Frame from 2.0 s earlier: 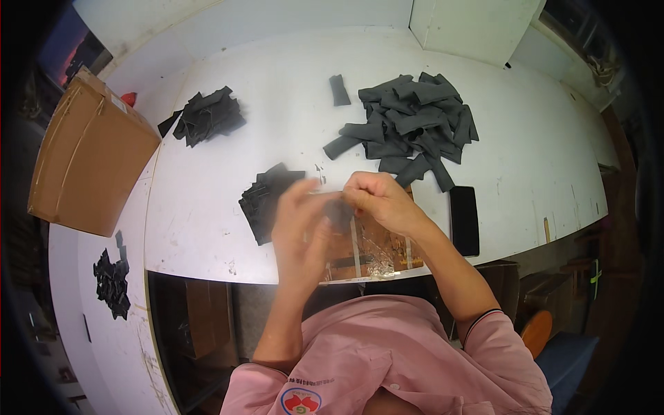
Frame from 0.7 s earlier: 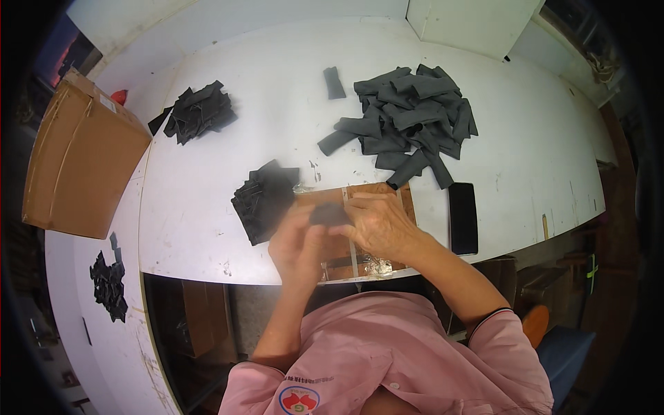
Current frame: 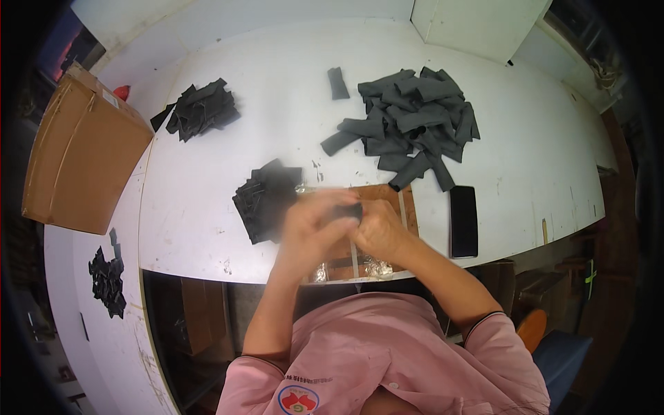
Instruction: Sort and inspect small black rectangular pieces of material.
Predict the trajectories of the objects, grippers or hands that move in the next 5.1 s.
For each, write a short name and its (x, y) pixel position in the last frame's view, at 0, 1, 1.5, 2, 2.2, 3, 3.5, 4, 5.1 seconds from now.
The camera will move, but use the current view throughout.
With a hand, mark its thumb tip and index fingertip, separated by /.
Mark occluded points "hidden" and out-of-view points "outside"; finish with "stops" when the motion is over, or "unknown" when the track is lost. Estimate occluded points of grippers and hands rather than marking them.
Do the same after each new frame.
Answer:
black fabric sleeve: (347, 212) (353, 218) (318, 221) (332, 225) (336, 224) hidden hidden hidden hidden
black fabric sleeve: hidden hidden hidden hidden hidden (277, 217) (347, 290) (351, 295) (356, 229)
left hand: (353, 223)/(354, 215) (360, 220)/(353, 218) (286, 222)/(294, 213) (316, 223)/(316, 215) (312, 222)/(314, 216) (273, 214)/(272, 212) (325, 294)/(330, 278) (330, 284)/(335, 277) (342, 261)/(334, 248)
right hand: (335, 234)/(343, 217) (337, 239)/(342, 222) (334, 240)/(354, 225) (334, 242)/(351, 233) (341, 237)/(357, 226) (353, 278)/(356, 270) (346, 292)/(354, 284) (348, 288)/(353, 282) (363, 257)/(363, 252)

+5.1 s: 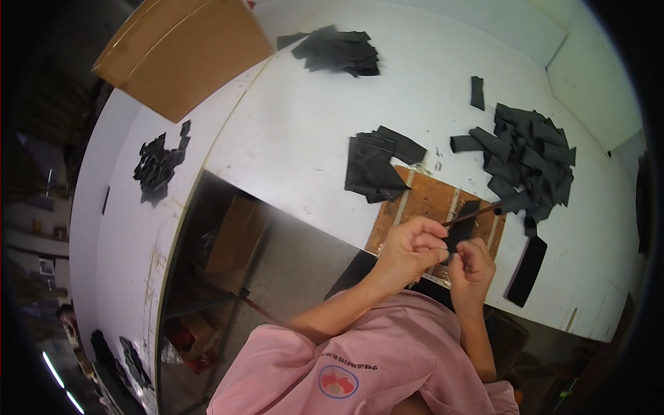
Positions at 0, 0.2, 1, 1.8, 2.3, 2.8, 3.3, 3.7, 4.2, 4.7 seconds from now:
black fabric sleeve: (462, 227) (463, 240) (460, 272) (468, 222) (479, 224) (479, 213) (478, 218) (477, 208) stops
left hand: (440, 251)/(437, 235) (440, 267)/(447, 249) (448, 293)/(461, 256) (461, 175)/(489, 161) (458, 218)/(473, 194) (461, 213)/(461, 200) (479, 227)/(476, 215) (477, 223)/(476, 209) (475, 216)/(480, 206) (440, 190)/(445, 187)
right hand: (451, 256)/(455, 251) (454, 267)/(455, 265) (467, 271)/(464, 272) (512, 190)/(502, 214) (464, 197)/(462, 213) (472, 215)/(477, 210) (455, 226)/(464, 221) (452, 226)/(456, 225) (456, 223)/(457, 209) (448, 227)/(460, 228)

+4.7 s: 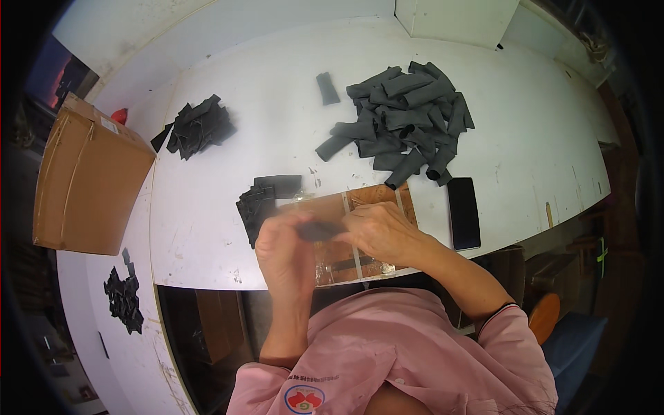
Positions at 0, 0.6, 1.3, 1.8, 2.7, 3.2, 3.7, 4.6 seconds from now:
black fabric sleeve: (321, 230) (404, 69) (404, 69) (404, 69) hidden hidden hidden hidden
black fabric sleeve: (278, 186) (281, 185) (275, 166) (307, 231) (362, 309) (358, 308) (356, 301) (356, 295)
left hand: (288, 231)/(294, 224) (287, 186)/(273, 177) (284, 181)/(281, 172) (288, 245)/(289, 238) (335, 305)/(336, 293) (332, 301)/(337, 293) (332, 299)/(337, 288) (334, 290)/(340, 285)
right hand: (336, 241)/(353, 233) (384, 149)/(376, 162) (350, 264)/(354, 261) (342, 290)/(344, 274) (356, 298)/(359, 291) (356, 297)/(358, 291) (357, 290)/(357, 284) (355, 284)/(354, 278)

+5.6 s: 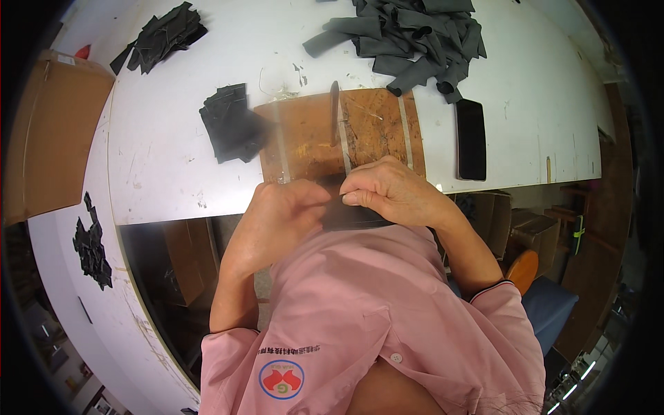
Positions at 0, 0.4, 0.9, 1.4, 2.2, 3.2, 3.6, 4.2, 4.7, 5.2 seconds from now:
black fabric sleeve: (353, 214) (352, 214) (339, 171) (325, 181) (352, 203) (309, 251) (315, 108) (331, 108) (312, 112) (346, 105)
left hand: (317, 209)/(323, 203) (317, 212)/(322, 205) (321, 199)/(315, 193) (316, 174)/(311, 171) (337, 212)/(345, 178) (262, 185)/(318, 141) (289, 109)/(308, 78) (313, 115)/(302, 89) (337, 119)/(330, 104) (356, 114)/(349, 102)
right hand: (347, 200)/(352, 196) (346, 202)/(349, 198) (334, 191)/(346, 172) (341, 178)/(343, 168) (351, 172)/(350, 180) (336, 111)/(352, 118) (332, 92)/(334, 110) (344, 100)/(347, 110) (330, 130)/(344, 118) (334, 134)/(347, 132)

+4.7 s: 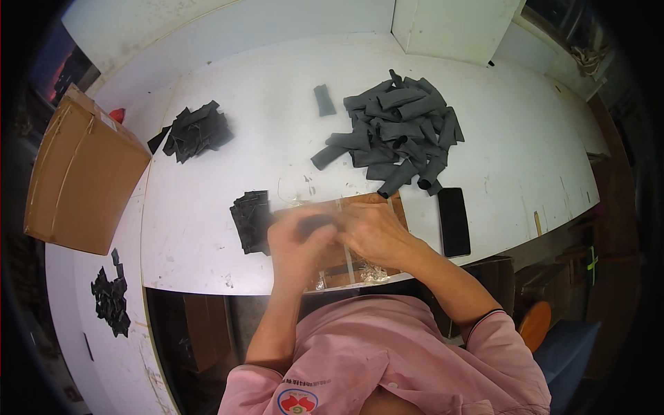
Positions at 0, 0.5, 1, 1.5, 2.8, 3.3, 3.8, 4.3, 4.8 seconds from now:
black fabric sleeve: (317, 223) (342, 215) (316, 226) (396, 75) hidden hidden hidden hidden hidden
black fabric sleeve: hidden hidden hidden (279, 229) (346, 300) (339, 268) (333, 272) (339, 265) (332, 256)
left hand: (334, 229)/(329, 218) (347, 224)/(343, 215) (282, 217)/(290, 218) (286, 235)/(276, 224) (320, 290)/(327, 281) (336, 276)/(334, 273) (328, 274)/(325, 254) (326, 278)/(323, 256) (323, 261)/(317, 255)
right hand: (331, 235)/(342, 224) (335, 237)/(345, 234) (328, 242)/(348, 241) (380, 114)/(362, 148) (349, 291)/(348, 287) (341, 279)/(341, 264) (342, 266)/(339, 263) (343, 258)/(343, 268) (337, 253)/(343, 253)

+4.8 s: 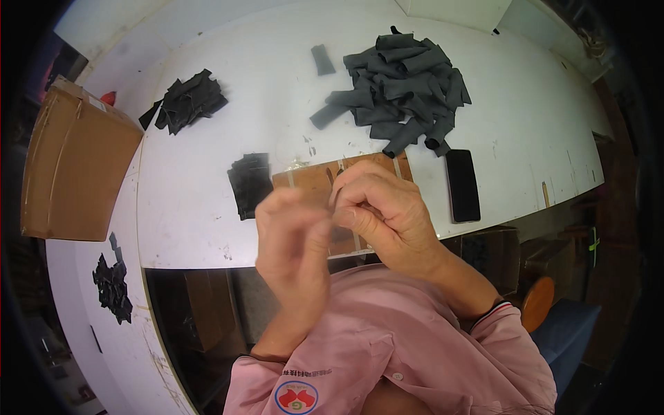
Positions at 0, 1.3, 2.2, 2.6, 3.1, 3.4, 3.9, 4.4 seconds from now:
black fabric sleeve: (335, 216) (338, 190) (353, 184) (330, 186) (325, 192) (364, 41) hidden hidden
black fabric sleeve: hidden hidden hidden hidden hidden (248, 184) (254, 182) (293, 237)
left hand: (325, 221)/(318, 215) (321, 189)/(316, 173) (356, 193)/(349, 184) (317, 184)/(314, 168) (299, 192)/(304, 185) (271, 210)/(269, 203) (261, 211)/(261, 204) (256, 235)/(269, 224)
right hand: (341, 212)/(347, 212) (336, 173)/(342, 180) (337, 206)/(343, 197) (332, 201)/(345, 186) (329, 206)/(348, 199) (344, 100)/(354, 119) (330, 239)/(332, 233) (301, 245)/(312, 236)

